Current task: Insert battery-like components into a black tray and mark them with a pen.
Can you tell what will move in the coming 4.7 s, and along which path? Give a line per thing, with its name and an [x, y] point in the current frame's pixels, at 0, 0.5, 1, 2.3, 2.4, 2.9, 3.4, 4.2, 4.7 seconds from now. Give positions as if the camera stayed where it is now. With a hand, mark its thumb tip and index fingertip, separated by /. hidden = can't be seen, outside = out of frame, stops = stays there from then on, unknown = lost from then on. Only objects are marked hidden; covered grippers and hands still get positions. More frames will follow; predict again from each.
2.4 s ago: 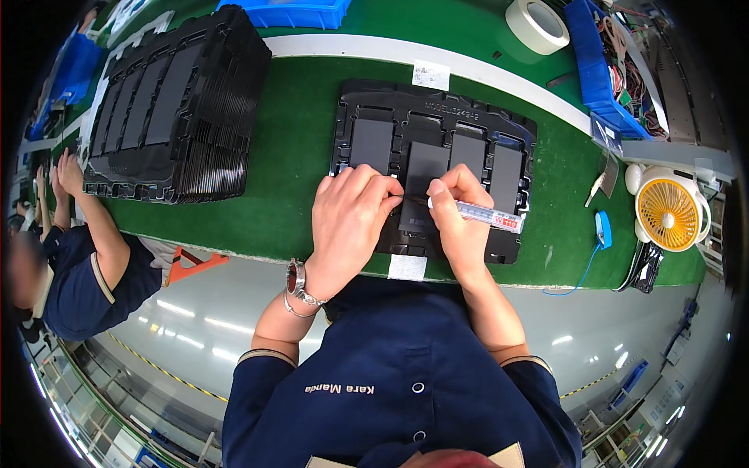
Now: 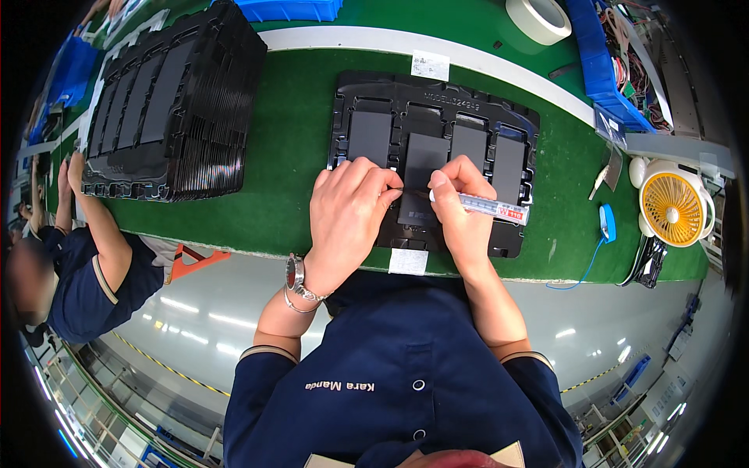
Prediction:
white paint marker: [482, 206] [490, 205] [463, 214] [569, 175] stops
flat black battery: hidden [423, 175] [423, 175] [423, 175] [423, 175] [423, 175] [423, 175] [413, 171] [427, 190]
right hand: [430, 174]/[438, 190] [442, 174]/[446, 189] [446, 184]/[412, 196] [571, 176]/[570, 147] [575, 180]/[576, 148] [507, 198]/[504, 178] [442, 235]/[443, 211] [426, 245]/[431, 221] [485, 187]/[475, 150]

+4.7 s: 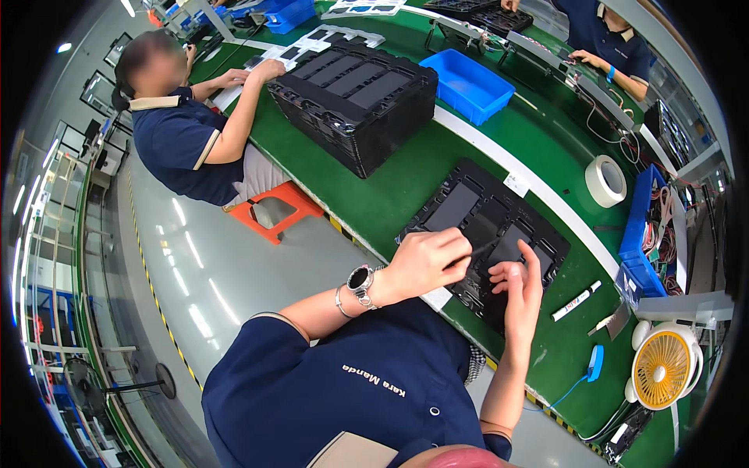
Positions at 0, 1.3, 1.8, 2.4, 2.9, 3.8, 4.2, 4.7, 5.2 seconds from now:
flat black battery: [477, 248] [494, 223] stops
flat black battery: [507, 248] [506, 258] [477, 231] [478, 223] [478, 231] [504, 265] [515, 247] [530, 241] [530, 241]
flat black battery: [541, 264] [541, 264] [541, 264] [541, 264] [541, 264] [541, 264] [530, 283] [503, 239] [502, 238]
left hand: [463, 258]/[457, 255] [456, 277]/[472, 252] [476, 260]/[481, 239] [474, 255]/[477, 233] [471, 263]/[470, 239] [474, 270]/[494, 271] [485, 266]/[498, 234] [496, 270]/[500, 251] [495, 268]/[494, 246]
right hand: [514, 264]/[519, 241] [526, 243]/[536, 241] [508, 255]/[508, 247] [487, 254]/[483, 256] [482, 260]/[481, 262] [549, 265]/[554, 262] [548, 270]/[554, 270] [520, 268]/[518, 265] [508, 266]/[504, 268]

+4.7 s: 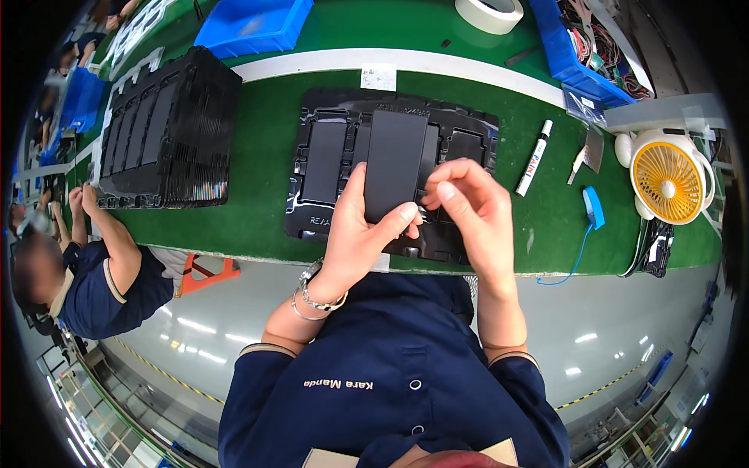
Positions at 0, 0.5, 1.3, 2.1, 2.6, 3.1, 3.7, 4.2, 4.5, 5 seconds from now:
black plastic tray: [394, 171] [394, 171] [394, 171] [394, 171] [394, 171] [393, 168] [312, 122] [151, 134] [162, 123] [142, 131]
flat black battery: [363, 146] [363, 146] [363, 146] [363, 146] [363, 146] [373, 165] [271, 117] [126, 142] [138, 129] [124, 136]
flat black battery: [431, 152] [431, 152] [431, 152] [431, 152] [431, 152] [420, 174] [346, 111] [152, 125] [158, 121] [139, 130]
flat black battery: [394, 166] [390, 165] [422, 205] [462, 177] [456, 183] [462, 178] [423, 109] [183, 107] [183, 110] [159, 123]
left hand: [412, 205]/[402, 179] [409, 204]/[391, 177] [423, 215]/[420, 242] [411, 210]/[425, 171] [306, 179]/[283, 154] [299, 187]/[285, 156] [177, 183]/[171, 144] [88, 193]/[89, 180] [105, 168]/[105, 163] [105, 205]/[90, 191]
right hand: [439, 186]/[434, 180] [423, 194]/[420, 197] [451, 169]/[457, 173] [488, 153]/[482, 136] [447, 224]/[456, 168] [458, 219]/[468, 171] [535, 195]/[537, 175] [438, 188]/[434, 173] [409, 199]/[405, 181] [397, 193]/[396, 165]

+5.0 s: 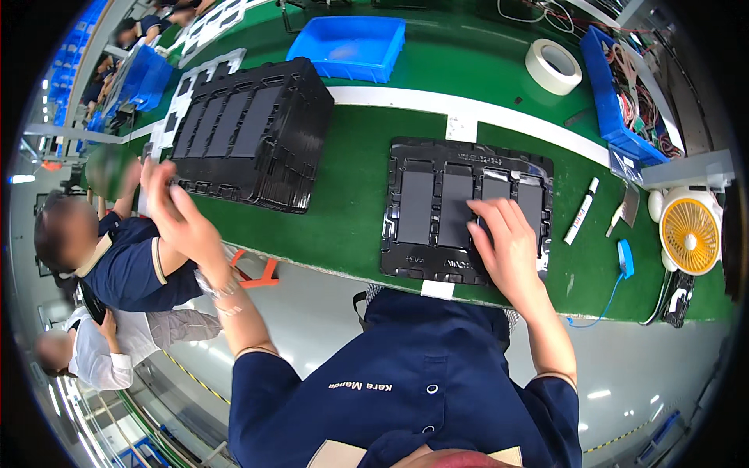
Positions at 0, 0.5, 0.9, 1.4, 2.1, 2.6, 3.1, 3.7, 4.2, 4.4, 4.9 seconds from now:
flat black battery: [415, 207] [414, 208] [394, 208] [403, 204] [427, 228] [410, 225] [412, 204] hidden hidden hidden [418, 202]
flat black battery: [455, 211] [455, 211] [455, 211] [455, 211] [455, 211] [455, 211] [463, 208] [423, 207] [418, 205] [420, 204] [439, 231]
left hand: [182, 183]/[168, 165] [411, 230]/[389, 193] [421, 236]/[408, 211] [428, 236]/[412, 208] [428, 233]/[445, 257] [397, 234]/[414, 226] [410, 225]/[393, 189] [435, 235]/[430, 212] [439, 236]/[425, 207] [439, 234]/[424, 204] [449, 237]/[466, 261]
right hand: [470, 230]/[474, 205] [431, 192]/[439, 178] [446, 218]/[441, 212] [437, 231]/[436, 233] [460, 205]/[466, 209] [470, 188]/[474, 176] [491, 183]/[498, 177] [469, 204]/[466, 191] [449, 227]/[448, 229] [448, 228]/[448, 229] [475, 201]/[478, 214]

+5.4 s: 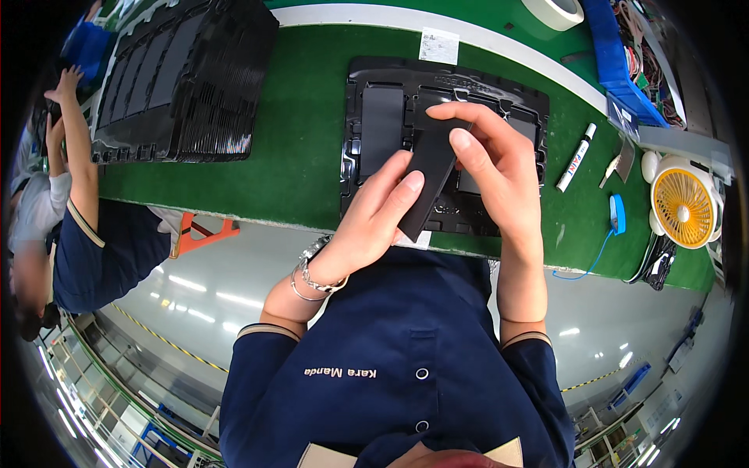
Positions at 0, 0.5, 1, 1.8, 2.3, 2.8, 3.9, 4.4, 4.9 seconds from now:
flat black battery: [426, 175] [436, 137] stops
flat black battery: [476, 174] [476, 174] [487, 155] [409, 140] [418, 146] [440, 184] [489, 152] [492, 136] [492, 136]
flat black battery: [523, 133] [523, 133] [523, 133] [523, 133] [523, 133] hidden [523, 172] [436, 140] [430, 146]
left hand: [415, 172]/[429, 177] [378, 152]/[380, 111] [394, 161]/[383, 115] [426, 179]/[410, 139] [433, 184]/[415, 147] [441, 182]/[453, 213] [474, 222]/[475, 164] [456, 181]/[439, 149] [451, 183]/[436, 141]
right hand: [450, 135]/[440, 118] [458, 104]/[452, 90] [491, 129]/[501, 120] [442, 170]/[440, 173] [462, 163]/[453, 141] [478, 139]/[482, 139] [539, 146]/[547, 138] [472, 171]/[471, 171] [470, 173]/[465, 169]

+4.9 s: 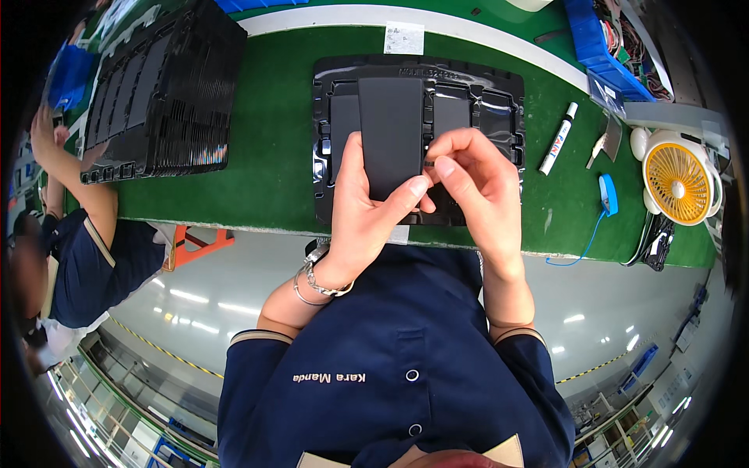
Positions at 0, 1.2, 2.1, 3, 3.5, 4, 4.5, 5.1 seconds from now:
flat black battery: [392, 138] [412, 159] [396, 152] [388, 154] [403, 174] [345, 151] [329, 151] [339, 152]
left hand: [418, 174]/[401, 133] [409, 180]/[418, 150] [414, 189]/[401, 155] [404, 193]/[378, 154] [389, 175]/[413, 193] [367, 171]/[367, 146] [377, 182]/[335, 146] [380, 179]/[336, 143]
right hand: [437, 162]/[433, 158] [420, 195]/[431, 195] [443, 163]/[433, 176] [416, 185]/[418, 185] [430, 133]/[425, 107] [417, 140]/[414, 128] [387, 167]/[386, 172] [388, 170]/[389, 169]

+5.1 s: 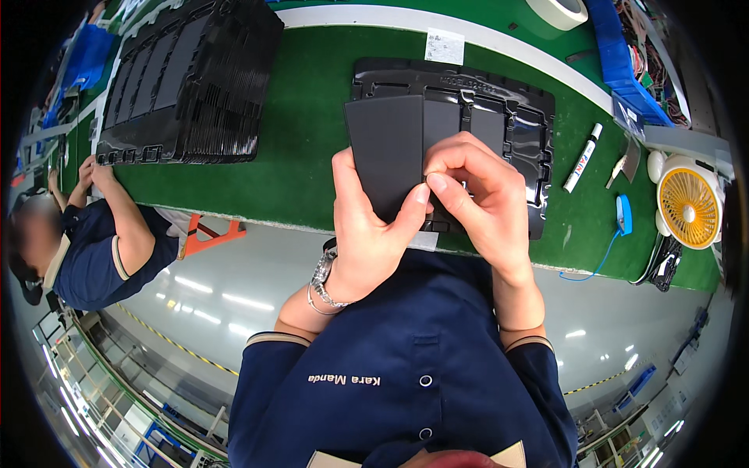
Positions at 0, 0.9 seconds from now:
flat black battery: [387, 156] [440, 191]
left hand: [422, 186]/[381, 145] [444, 190]/[472, 220]
right hand: [432, 178]/[432, 177] [458, 153]/[461, 151]

